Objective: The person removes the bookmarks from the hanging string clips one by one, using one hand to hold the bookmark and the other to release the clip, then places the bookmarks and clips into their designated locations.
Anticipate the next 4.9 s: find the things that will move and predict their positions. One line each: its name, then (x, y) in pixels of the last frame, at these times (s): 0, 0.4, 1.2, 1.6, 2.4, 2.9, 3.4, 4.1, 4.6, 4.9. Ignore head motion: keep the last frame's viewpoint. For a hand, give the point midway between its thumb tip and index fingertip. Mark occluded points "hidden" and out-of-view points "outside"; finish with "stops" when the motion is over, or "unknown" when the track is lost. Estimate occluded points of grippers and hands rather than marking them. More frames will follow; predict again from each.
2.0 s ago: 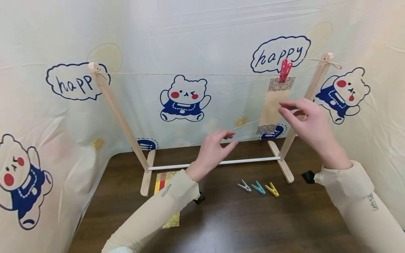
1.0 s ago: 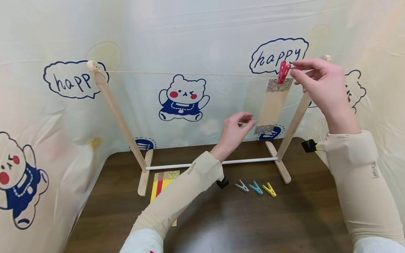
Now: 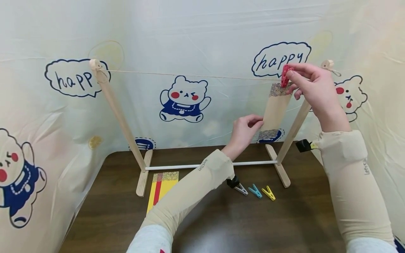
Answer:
beige bookmark with patterned ends: (275, 112) (276, 113) (274, 113) (274, 113) (273, 114) (271, 116) (270, 118) stops
red clothespin: (285, 76) (286, 76) (283, 77) (283, 77) (284, 77) (284, 74) (287, 72) (292, 70) (291, 68) (289, 66)
left hand: (260, 120) (260, 121) (258, 121) (257, 121) (256, 121) (256, 124) (254, 125) stops
right hand: (282, 69) (282, 69) (282, 70) (285, 69) (283, 65) (287, 63) (292, 60) (297, 57) (296, 54) (294, 52)

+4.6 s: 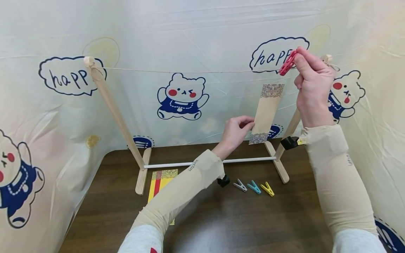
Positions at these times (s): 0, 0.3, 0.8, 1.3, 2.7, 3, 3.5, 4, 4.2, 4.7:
beige bookmark with patterned ends: (266, 114) (266, 114) (264, 115) (260, 118) (240, 136) (236, 140) (230, 147) (224, 156) (220, 158) (209, 164)
red clothespin: (289, 63) (287, 61) (283, 60) (287, 64) (261, 111) (256, 118) (250, 127) (247, 136) (247, 138) (247, 144)
left hand: (251, 122) (250, 123) (248, 123) (244, 126) (225, 144) (221, 148) (215, 156) (209, 165) (205, 167) (195, 174)
right hand: (294, 50) (292, 47) (288, 44) (293, 50) (260, 104) (255, 112) (248, 124) (245, 133) (245, 135) (245, 142)

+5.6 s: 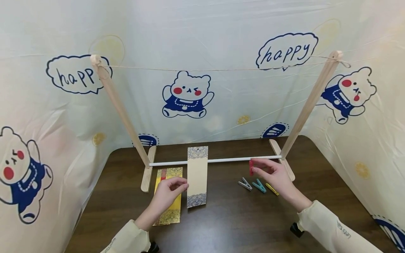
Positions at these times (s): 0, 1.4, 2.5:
beige bookmark with patterned ends: (197, 176) (184, 190) (179, 194)
red clothespin: (252, 167) (255, 195) (255, 197)
left hand: (182, 185) (169, 195) (164, 199)
right hand: (246, 165) (244, 196) (246, 189)

